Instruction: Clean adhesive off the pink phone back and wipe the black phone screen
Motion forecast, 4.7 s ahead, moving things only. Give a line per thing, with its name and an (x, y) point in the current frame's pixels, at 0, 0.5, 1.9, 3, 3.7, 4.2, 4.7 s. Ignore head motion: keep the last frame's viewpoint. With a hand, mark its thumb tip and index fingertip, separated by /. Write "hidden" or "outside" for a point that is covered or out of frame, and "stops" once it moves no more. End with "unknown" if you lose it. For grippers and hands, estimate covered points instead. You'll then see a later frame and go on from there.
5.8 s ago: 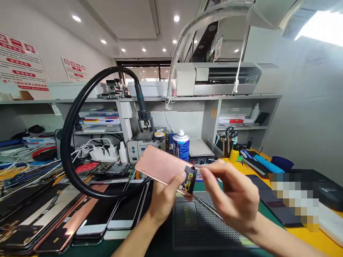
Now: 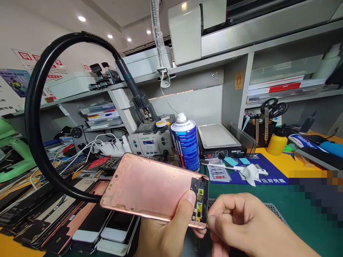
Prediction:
pink phone back panel: (156, 191) (155, 193) (162, 187) (161, 191) (165, 187) (164, 185) (164, 184)
left hand: (194, 192)/(199, 222) (192, 198)/(199, 211) (188, 189)/(192, 198) (195, 198)/(197, 213) (194, 188)/(195, 197) (190, 184)/(196, 197) (188, 183)/(196, 195)
right hand: (203, 231)/(209, 232) (214, 235)/(212, 232) (202, 232)/(205, 239) (219, 234)/(213, 235) (204, 227)/(208, 236) (205, 215)/(208, 224) (213, 210)/(208, 217)

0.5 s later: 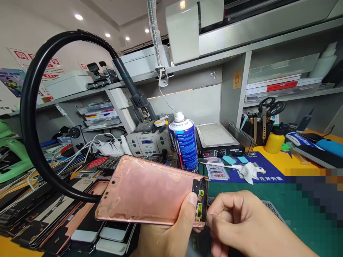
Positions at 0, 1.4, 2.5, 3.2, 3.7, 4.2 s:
pink phone back panel: (153, 192) (160, 186) (160, 190) (164, 186) (163, 184) (162, 183)
left hand: (190, 196)/(197, 209) (186, 187)/(191, 197) (193, 197)/(195, 212) (192, 187)/(193, 196) (188, 183)/(195, 195) (186, 182)/(194, 193)
right hand: (212, 233)/(210, 230) (200, 230)/(204, 237) (217, 232)/(212, 233) (203, 225)/(206, 233) (203, 213)/(206, 222) (211, 208)/(206, 215)

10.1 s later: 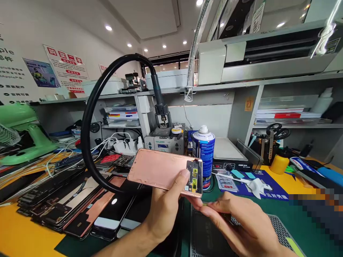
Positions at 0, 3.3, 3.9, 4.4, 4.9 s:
pink phone back panel: (166, 172) hidden hidden (165, 188) (166, 185)
right hand: (208, 210)/(207, 213) (211, 199)/(210, 217) (218, 196)/(214, 218) (214, 197)/(214, 216) (210, 202)/(218, 217)

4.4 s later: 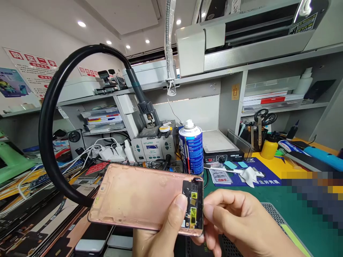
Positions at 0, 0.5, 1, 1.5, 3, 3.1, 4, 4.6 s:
pink phone back panel: (148, 198) (149, 194) (147, 202) (149, 192) (149, 192) (149, 192) (147, 193) (151, 191)
left hand: (180, 199)/(195, 212) (185, 200)/(188, 202) (193, 204)/(189, 200) (185, 194)/(187, 197) (181, 193)/(187, 203) (180, 193)/(187, 202) (184, 198)/(186, 197) (184, 194)/(187, 198)
right hand: (199, 205)/(204, 225) (197, 209)/(208, 224) (200, 207)/(204, 219) (199, 204)/(209, 225) (195, 224)/(203, 228) (196, 225)/(202, 231) (208, 228)/(207, 228) (204, 229)/(205, 225)

